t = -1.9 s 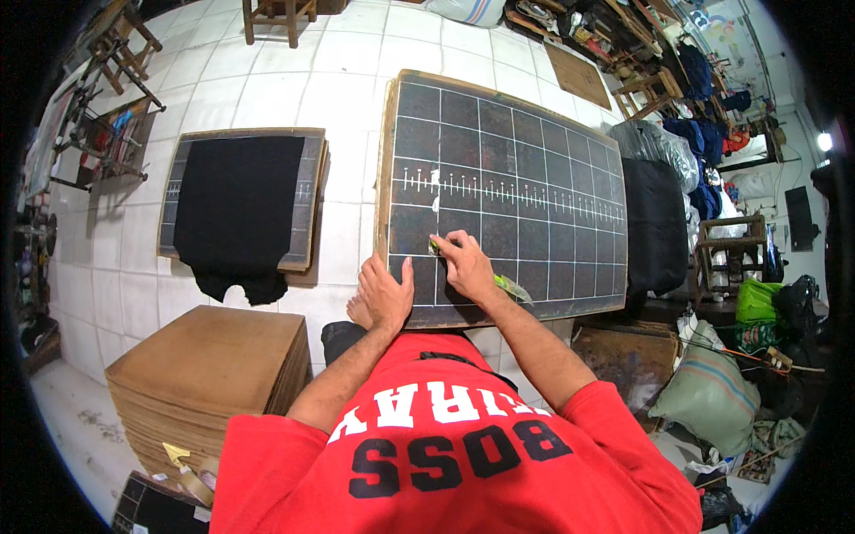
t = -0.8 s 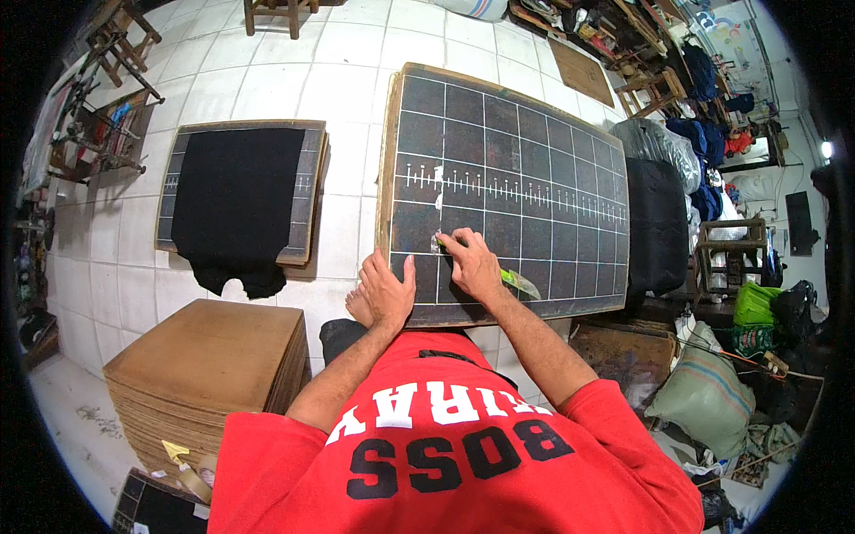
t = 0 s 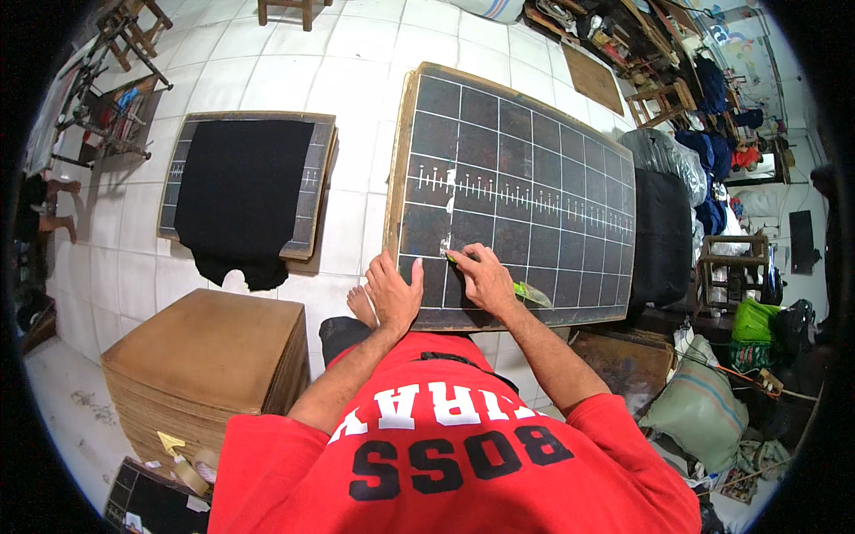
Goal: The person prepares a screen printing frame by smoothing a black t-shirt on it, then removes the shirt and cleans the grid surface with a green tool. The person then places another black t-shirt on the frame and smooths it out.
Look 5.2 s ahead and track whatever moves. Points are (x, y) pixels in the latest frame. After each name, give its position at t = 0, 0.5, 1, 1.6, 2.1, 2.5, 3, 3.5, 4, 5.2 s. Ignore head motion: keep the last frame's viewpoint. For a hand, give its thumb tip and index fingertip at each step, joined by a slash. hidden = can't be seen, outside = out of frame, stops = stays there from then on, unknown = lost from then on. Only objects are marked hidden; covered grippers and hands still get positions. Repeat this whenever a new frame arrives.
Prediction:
left hand: (417, 263)/(384, 249) (417, 261)/(384, 249) (417, 261)/(383, 248) (417, 261)/(383, 248) (417, 259)/(383, 247) (418, 260)/(383, 248) (417, 261)/(383, 248) (416, 260)/(383, 249) (415, 261)/(383, 248) (443, 286)/(436, 247)
right hand: (464, 271)/(448, 251) (465, 264)/(450, 247) (461, 272)/(445, 251) (459, 266)/(444, 247) (463, 281)/(443, 259) (458, 268)/(443, 249) (460, 261)/(444, 241) (461, 259)/(444, 237) (462, 261)/(448, 239) (485, 249)/(486, 229)

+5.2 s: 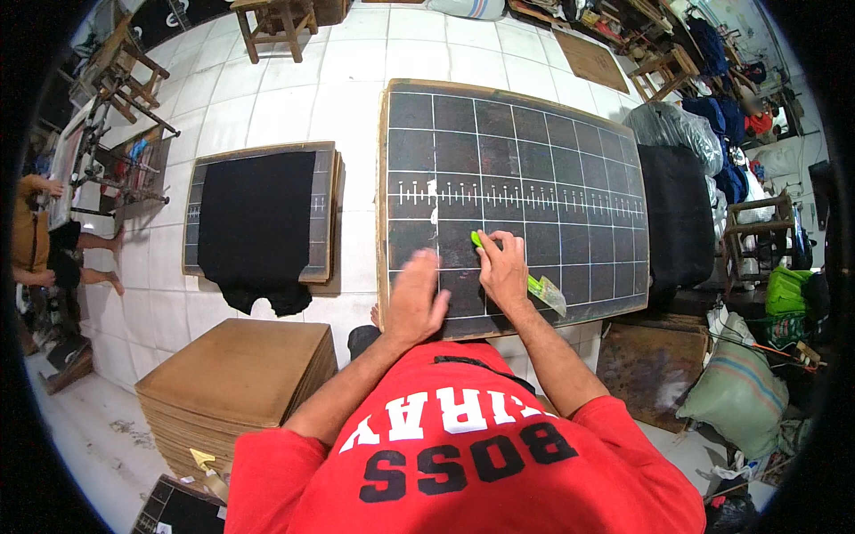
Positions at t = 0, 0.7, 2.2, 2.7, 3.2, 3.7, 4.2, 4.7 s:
green-handled scraper: (529, 282) (533, 281) (507, 264) (504, 258) (508, 258) (503, 242) (445, 282) (511, 228)
left hand: (440, 296)/(426, 259) (428, 279)/(437, 247) (403, 260)/(370, 246) (403, 260)/(371, 246) (404, 259)/(371, 245) (403, 260)/(370, 246) (418, 273)/(422, 263) (400, 223)/(367, 217)
right hand: (480, 254)/(479, 234) (485, 265)/(486, 238) (457, 270)/(438, 252) (454, 262)/(434, 242) (458, 263)/(437, 246) (449, 234)/(435, 216) (447, 274)/(441, 273) (452, 197)/(450, 187)

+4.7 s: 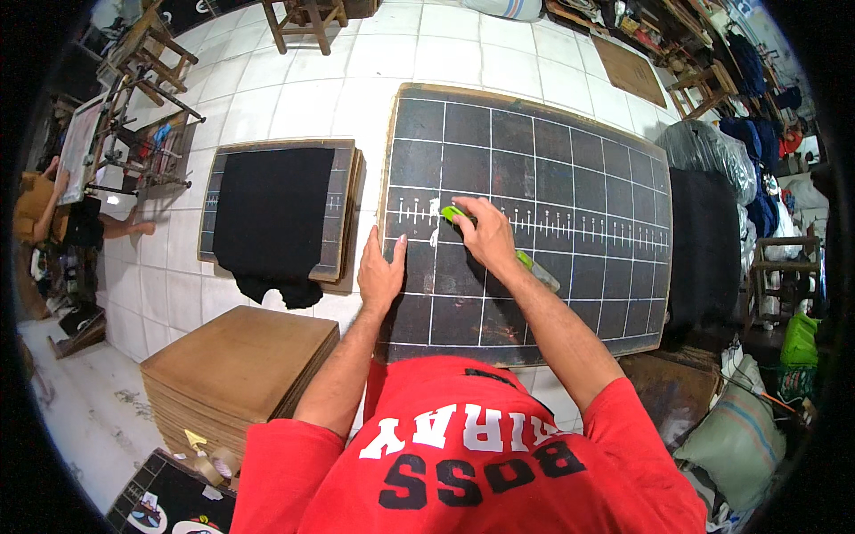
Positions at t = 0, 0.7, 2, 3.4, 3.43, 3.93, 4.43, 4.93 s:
green-handled scraper: (518, 256) (517, 232) (513, 243) (515, 235) (515, 235) (513, 236) stops

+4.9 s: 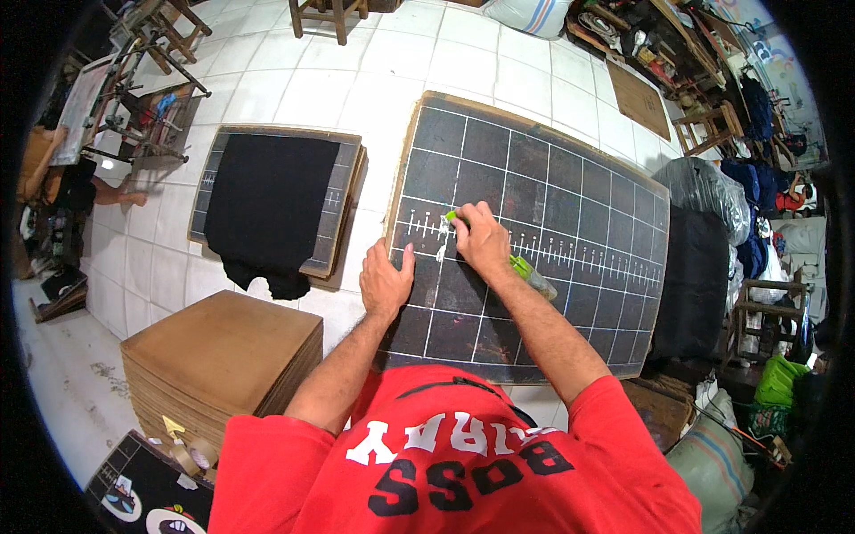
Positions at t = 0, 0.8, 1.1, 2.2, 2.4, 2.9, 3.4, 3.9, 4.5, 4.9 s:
green-handled scraper: (516, 264) (517, 262) (517, 261) (520, 267) (520, 263) (516, 272) (519, 266) (520, 258) (517, 278) (517, 284)
right hand: (454, 222)/(459, 218) (453, 226)/(457, 220) (449, 233)/(454, 227) (455, 233)/(459, 227) (457, 229)/(461, 223) (453, 231)/(458, 226) (451, 233)/(456, 227) (454, 226)/(458, 220) (451, 246)/(456, 240) (452, 252)/(456, 246)

